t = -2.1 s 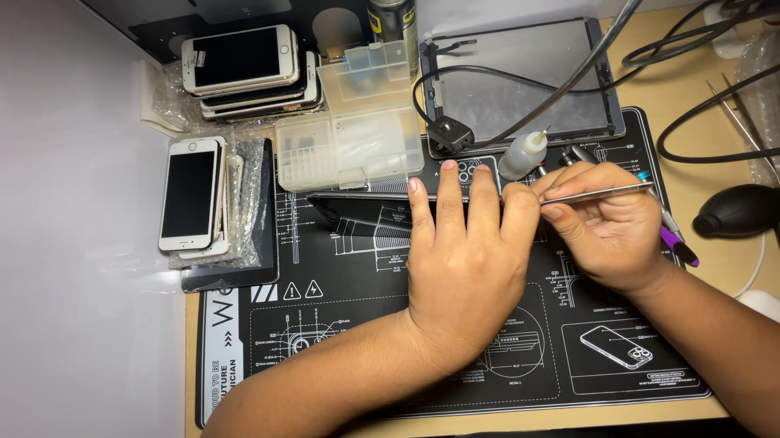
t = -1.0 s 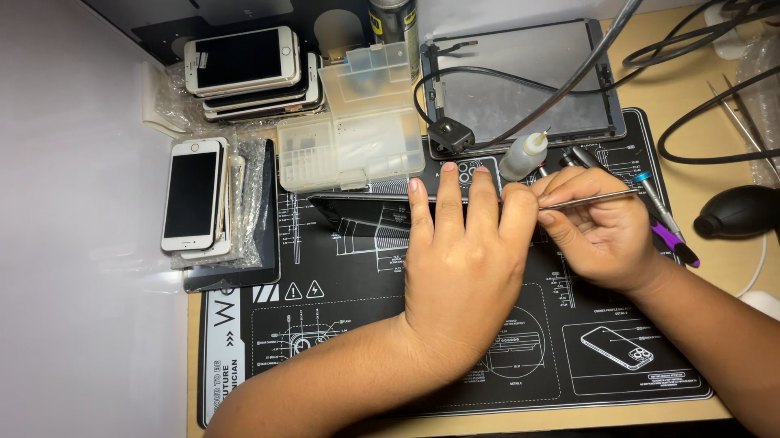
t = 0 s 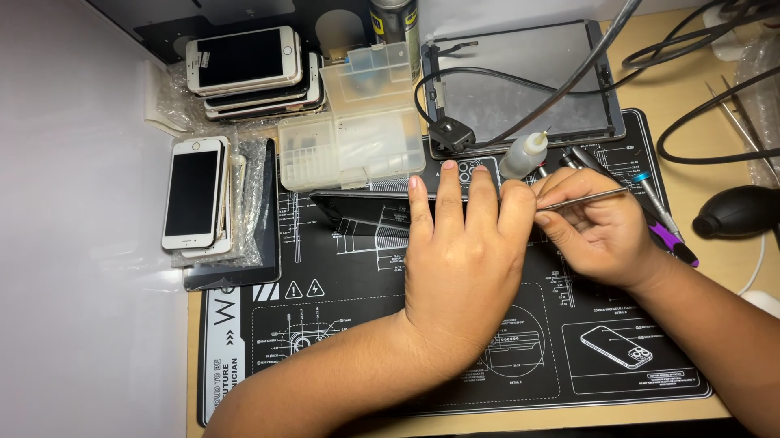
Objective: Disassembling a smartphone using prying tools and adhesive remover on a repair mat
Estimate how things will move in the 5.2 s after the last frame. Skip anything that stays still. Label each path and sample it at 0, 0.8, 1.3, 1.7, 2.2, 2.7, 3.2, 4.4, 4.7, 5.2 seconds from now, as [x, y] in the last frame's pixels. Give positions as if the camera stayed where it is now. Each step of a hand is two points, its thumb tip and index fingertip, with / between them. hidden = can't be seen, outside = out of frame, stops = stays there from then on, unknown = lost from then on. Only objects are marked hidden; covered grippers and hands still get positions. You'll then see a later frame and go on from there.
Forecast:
slim metal prying blade tool: [583, 200] [583, 203] [583, 201] [583, 207] [584, 207] [578, 219] stops

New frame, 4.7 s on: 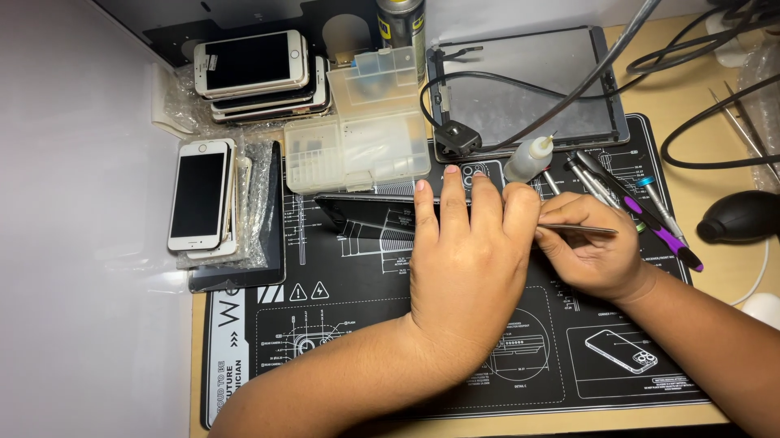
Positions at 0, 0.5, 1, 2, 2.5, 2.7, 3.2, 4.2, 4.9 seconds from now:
slim metal prying blade tool: [576, 229] [580, 226] [581, 226] [587, 203] [583, 191] [588, 213] [589, 220] [591, 190] [585, 189]
right hand: [537, 231]/[543, 220] [540, 229]/[545, 218] [539, 228]/[549, 218] [543, 219]/[550, 205] [541, 216]/[544, 201] [540, 223]/[555, 210] [544, 224]/[562, 215] [546, 215]/[550, 198] [544, 214]/[546, 200]

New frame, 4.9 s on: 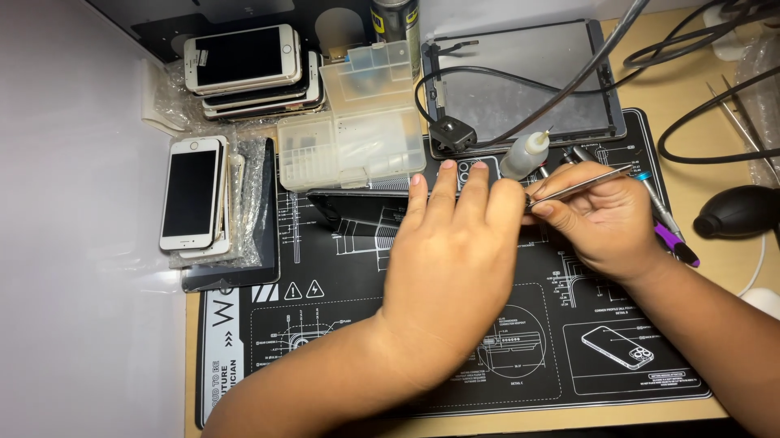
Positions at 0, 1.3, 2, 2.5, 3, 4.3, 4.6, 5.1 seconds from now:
slim metal prying blade tool: [581, 185] [582, 219] [573, 209] [580, 219] [584, 222] [593, 209] stops
left hand: [508, 211]/[501, 211] [485, 227]/[492, 210] [482, 227]/[491, 211] [486, 232]/[492, 212] [490, 225]/[493, 210] [483, 231]/[492, 214] [480, 227]/[489, 216] [475, 227]/[479, 227]
right hand: [541, 210]/[543, 196] [537, 224]/[543, 214] [533, 226]/[536, 214] [536, 229]/[543, 215] [541, 226]/[551, 215] [541, 212]/[547, 211] [542, 216]/[551, 211] [539, 218]/[545, 212]

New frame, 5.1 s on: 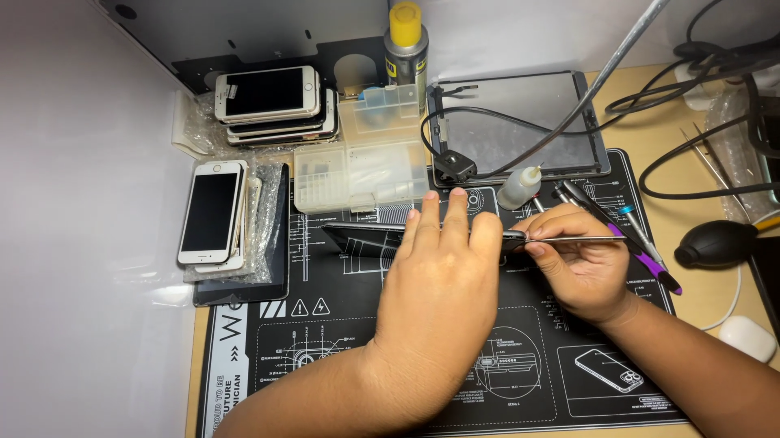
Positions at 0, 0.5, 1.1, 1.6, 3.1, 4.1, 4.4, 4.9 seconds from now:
slim metal prying blade tool: [576, 240] [576, 249] [576, 255] [575, 258] [576, 256] [576, 262] [585, 262] [553, 276]
left hand: [475, 248]/[479, 248] [462, 263]/[471, 258] [438, 264]/[448, 256] [396, 264]/[401, 251] [354, 268]/[378, 274] [357, 258]/[380, 269] [356, 260]/[381, 270] [360, 259]/[380, 258]
right hand: [532, 243]/[538, 238] [529, 252]/[535, 247] [530, 256]/[534, 251] [528, 258]/[532, 256] [526, 255]/[534, 249] [527, 253]/[538, 246] [533, 253]/[544, 245] [553, 303]/[567, 277]

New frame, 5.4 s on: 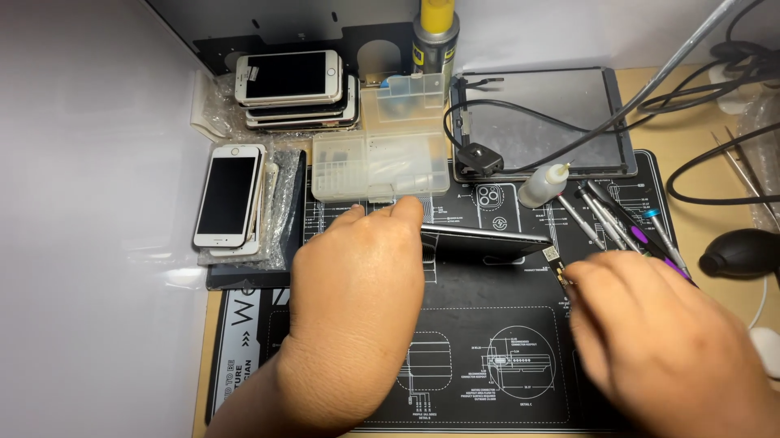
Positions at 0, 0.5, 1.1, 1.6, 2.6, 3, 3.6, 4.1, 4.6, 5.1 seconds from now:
thin dark smartphone with silver edge: [445, 238] [429, 235] [421, 237] [414, 235] [417, 231] [417, 232] [424, 232] [445, 233] [455, 234] [443, 222]
left hand: [382, 252]/[405, 250] [389, 236]/[400, 243] [339, 247]/[351, 252] [316, 256]/[337, 253] [331, 223]/[338, 241] [334, 225]/[332, 247] [374, 244]/[353, 242] [434, 251]/[437, 263] [450, 248]/[450, 260] [480, 234]/[481, 241]
right hand: [578, 298]/[576, 268] [448, 258]/[463, 229] [459, 246]/[466, 235] [459, 243]/[467, 235] [460, 237]/[467, 229] [460, 239]/[468, 229] [459, 242]/[467, 234] [473, 255]/[467, 220] [488, 246]/[486, 236] [514, 238]/[510, 233]

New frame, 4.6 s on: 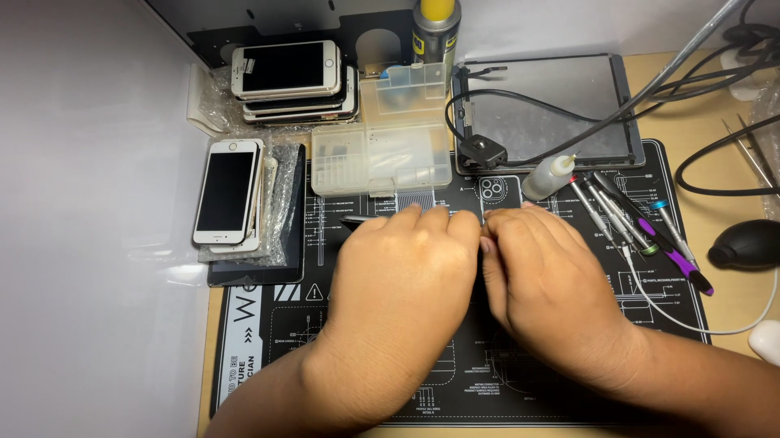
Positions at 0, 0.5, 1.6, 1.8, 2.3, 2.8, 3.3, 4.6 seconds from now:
thin dark smartphone with silver edge: [457, 230] [444, 217] [445, 225] stops
left hand: [452, 244]/[453, 257] [483, 230]/[484, 237] [474, 248]/[485, 244] [488, 241]/[488, 244] [537, 248]/[535, 241] [541, 253]/[541, 231] [529, 252]/[530, 252] [529, 251]/[531, 249]
right hand: [491, 242]/[489, 231] [518, 234]/[514, 228] [554, 259]/[556, 256] [559, 260]/[558, 236] [562, 261]/[558, 227] [567, 258]/[565, 238] [570, 261]/[567, 246] [566, 262]/[567, 250]

